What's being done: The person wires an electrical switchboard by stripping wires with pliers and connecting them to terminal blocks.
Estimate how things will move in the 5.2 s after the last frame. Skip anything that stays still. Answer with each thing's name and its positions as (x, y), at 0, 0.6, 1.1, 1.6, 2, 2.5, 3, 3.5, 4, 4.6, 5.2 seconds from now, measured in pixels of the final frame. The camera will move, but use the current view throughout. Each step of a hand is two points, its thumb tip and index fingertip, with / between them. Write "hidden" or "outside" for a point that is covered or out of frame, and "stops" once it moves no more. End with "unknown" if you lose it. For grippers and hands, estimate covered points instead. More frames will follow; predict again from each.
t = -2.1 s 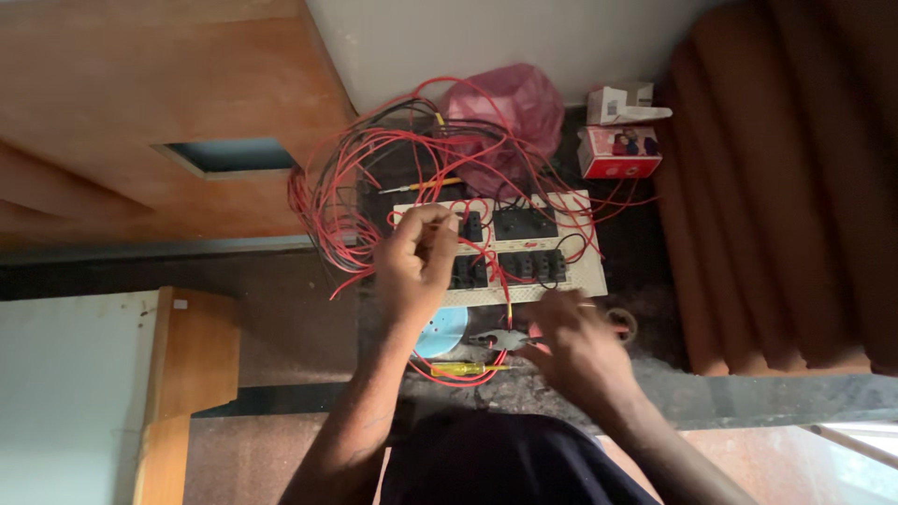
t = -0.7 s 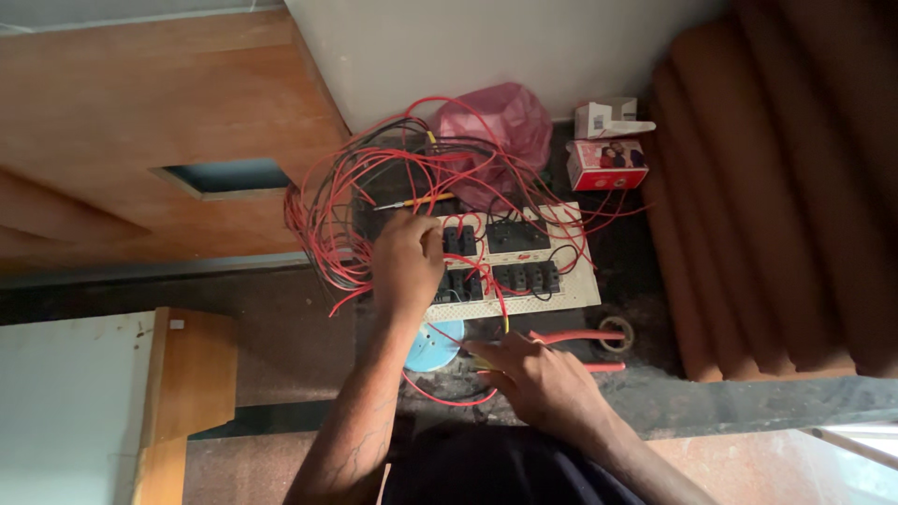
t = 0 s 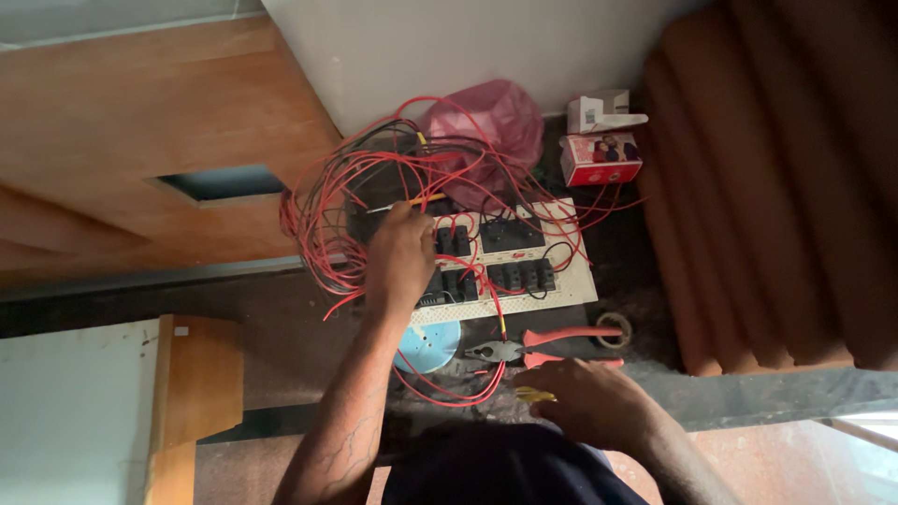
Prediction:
yellow-handled screwdriver: (542, 396) (541, 389) (540, 390) (538, 389) (535, 390) (536, 391) (536, 390) (537, 391) (537, 389) (527, 379) (496, 340)
right hand: (533, 413)/(508, 381) (533, 406)/(508, 371) (530, 409)/(505, 375) (530, 409)/(504, 374) (525, 408)/(501, 374) (525, 409)/(499, 374) (525, 406)/(501, 373) (525, 409)/(500, 376) (529, 406)/(505, 377) (519, 401)/(490, 368) (499, 351)/(480, 333)

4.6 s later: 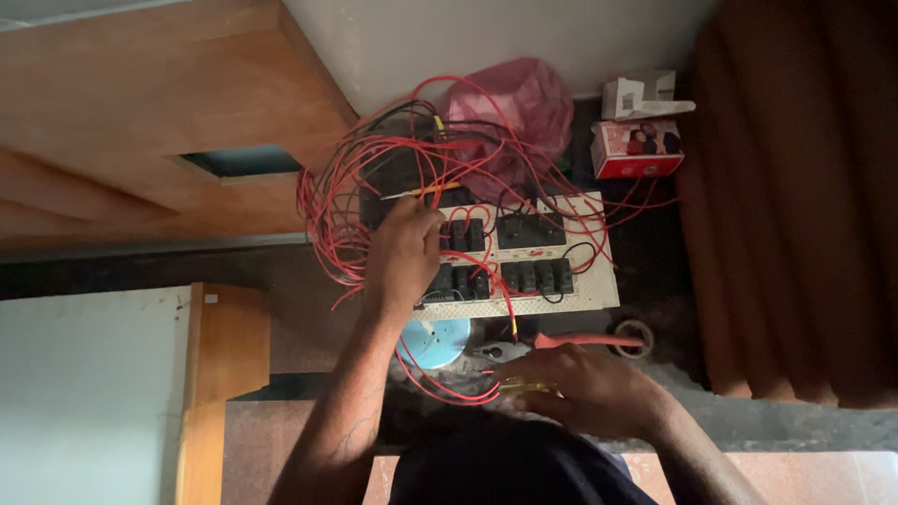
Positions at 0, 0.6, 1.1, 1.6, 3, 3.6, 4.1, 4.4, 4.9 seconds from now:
yellow-handled screwdriver: (530, 387) (500, 341) (453, 209) (431, 228) (494, 224) (573, 247) (582, 250) (599, 238) (540, 274)
left hand: (436, 225)/(439, 220) (430, 226)/(438, 219) (432, 230)/(436, 226) (428, 232)/(432, 226) (393, 238)/(395, 227) (419, 254)/(425, 234) (423, 246)/(430, 233) (417, 249)/(421, 238) (458, 388)/(466, 375)
right hand: (520, 409)/(493, 371) (504, 355)/(487, 332) (451, 216)/(455, 197) (436, 223)/(445, 211) (507, 228)/(508, 215) (567, 260)/(560, 244) (576, 262)/(568, 242) (596, 242)/(592, 230) (546, 267)/(542, 258)

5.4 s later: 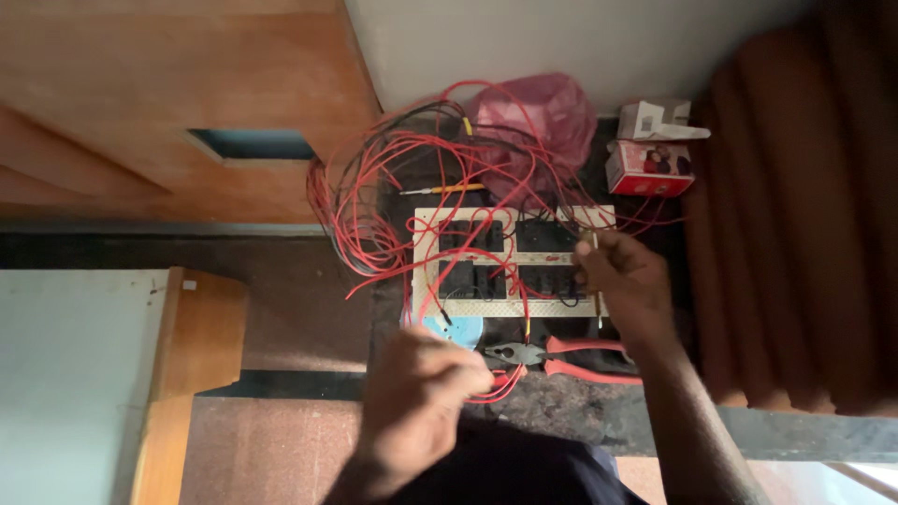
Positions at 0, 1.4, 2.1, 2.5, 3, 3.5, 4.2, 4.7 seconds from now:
yellow-handled screwdriver: (593, 252) (532, 256) (518, 361) (506, 377) stops
red-handled pliers: (560, 358) (560, 358) (560, 358) (560, 358) (560, 358) (553, 359) (556, 315) (542, 311)
short red wire piece: hidden (497, 278) (475, 280) (488, 285) (546, 283) (503, 260) (516, 271) (503, 276)
left hand: (475, 373)/(482, 373) (526, 333)/(510, 302) (442, 272)/(453, 279) (461, 269)/(471, 281) (524, 314)/(520, 255) (492, 272)/(494, 260) (507, 278)/(502, 271) (493, 294)/(498, 275)
right hand: (583, 250)/(579, 245) (499, 262)/(503, 252) (510, 369)/(509, 358) (503, 349)/(505, 349) (531, 295)/(522, 287) (561, 384)/(555, 341) (546, 351)/(532, 353) (545, 339)/(551, 303)

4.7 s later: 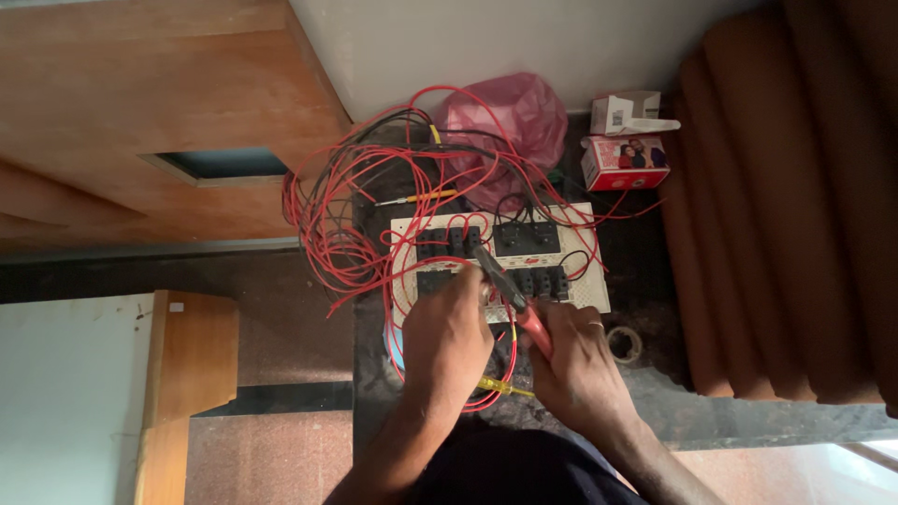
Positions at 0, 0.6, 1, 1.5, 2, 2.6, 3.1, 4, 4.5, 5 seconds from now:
red-handled pliers: (526, 314) (530, 317) (523, 309) (551, 358) (539, 356) (556, 353) stops
short red wire piece: (485, 281) (479, 289) (434, 269) (441, 241) (446, 240) (447, 238) (448, 238) (444, 240) stops
left hand: (477, 300)/(480, 280) (497, 298)/(471, 301) (447, 253)/(427, 294) (431, 248)/(432, 240) (431, 237)/(427, 239) (430, 243)/(435, 231) (427, 238)/(429, 234) (421, 236)/(421, 237) stops
right hand: (533, 341)/(535, 305) (526, 344)/(524, 338) (510, 329)/(501, 345) (554, 384)/(564, 338) (544, 382)/(552, 331) (561, 373)/(555, 330) (531, 373)/(534, 337) stops

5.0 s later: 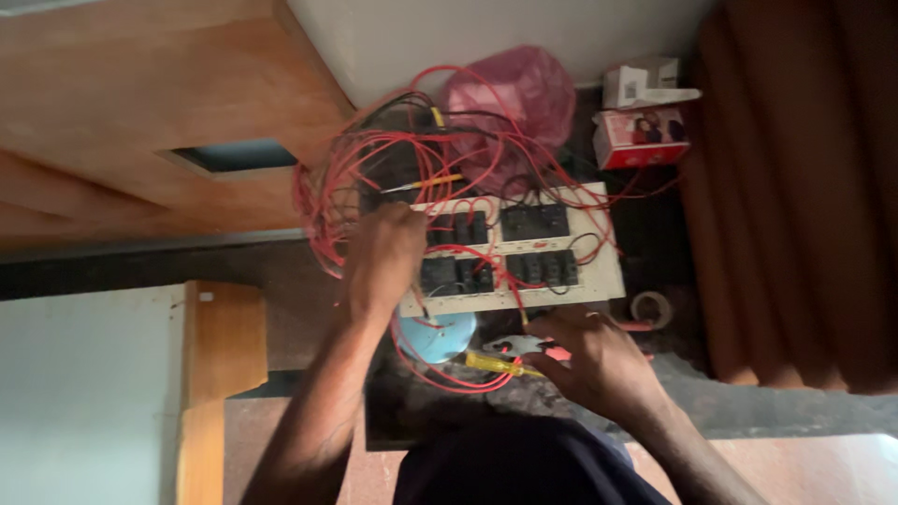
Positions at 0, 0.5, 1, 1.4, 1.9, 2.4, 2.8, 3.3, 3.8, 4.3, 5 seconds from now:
red-handled pliers: (553, 346) (553, 346) (553, 346) (553, 346) (553, 346) (553, 346) (553, 346) (553, 346) (552, 350) (599, 334) (560, 325)
short red wire piece: hidden hidden hidden hidden (567, 207) (515, 250) (524, 267) (535, 288) (546, 310) (533, 291) (518, 292)
left hand: (419, 228)/(417, 230) (483, 315)/(477, 313) (433, 378)/(438, 368) (428, 356)/(435, 343) (444, 335)/(427, 361) (509, 292)/(506, 240) (524, 322)/(544, 297) (549, 343)/(544, 326) (523, 321)/(529, 306) (523, 306)/(520, 296) (522, 293)/(521, 290)
right hand: (528, 362)/(533, 327) (549, 347)/(554, 318) (549, 337)/(555, 308) (546, 337)/(547, 308) (563, 214)/(571, 197) (510, 276)/(507, 235) (550, 363)/(549, 345) (565, 337)/(557, 327) (563, 374)/(562, 321) (604, 376)/(589, 353) (558, 348)/(562, 314)

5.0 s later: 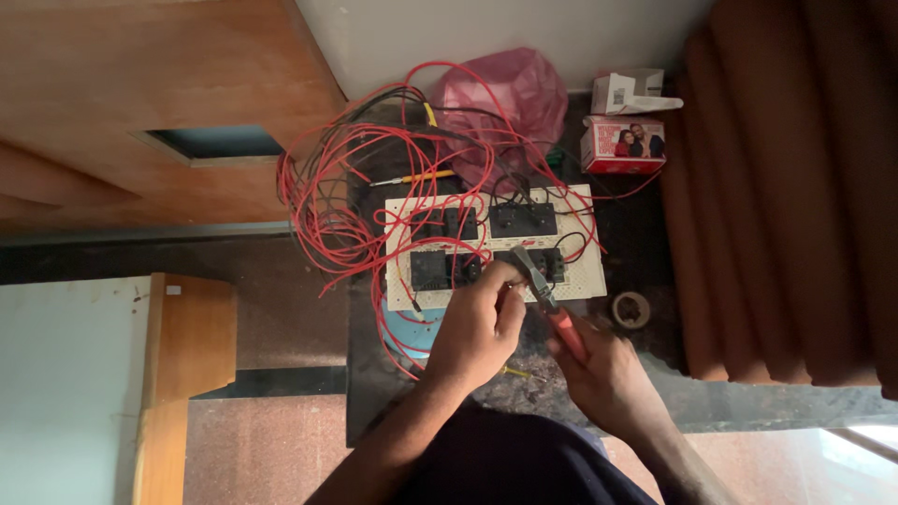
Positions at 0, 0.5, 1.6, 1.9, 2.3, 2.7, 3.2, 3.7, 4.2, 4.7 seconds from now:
red-handled pliers: (558, 320) (558, 316) (550, 309) (552, 300) (551, 341) (545, 344) stops
short red wire piece: (518, 286) (514, 280) (509, 280) (465, 255) (413, 246) (458, 262) (498, 263) (470, 217) stops
left hand: (522, 288)/(520, 285) (517, 290)/(512, 288) (505, 282)/(492, 289) (482, 245)/(452, 281) (397, 221)/(412, 210) (445, 244)/(453, 239) (501, 303)/(497, 298) (545, 354)/(537, 366) stops
right hand: (553, 342)/(557, 310) (555, 338)/(560, 305) (537, 334)/(540, 344) (537, 314)/(532, 345) (554, 366)/(562, 323) (526, 324)/(543, 290) (503, 259)/(502, 245) (482, 227)/(475, 219) stops

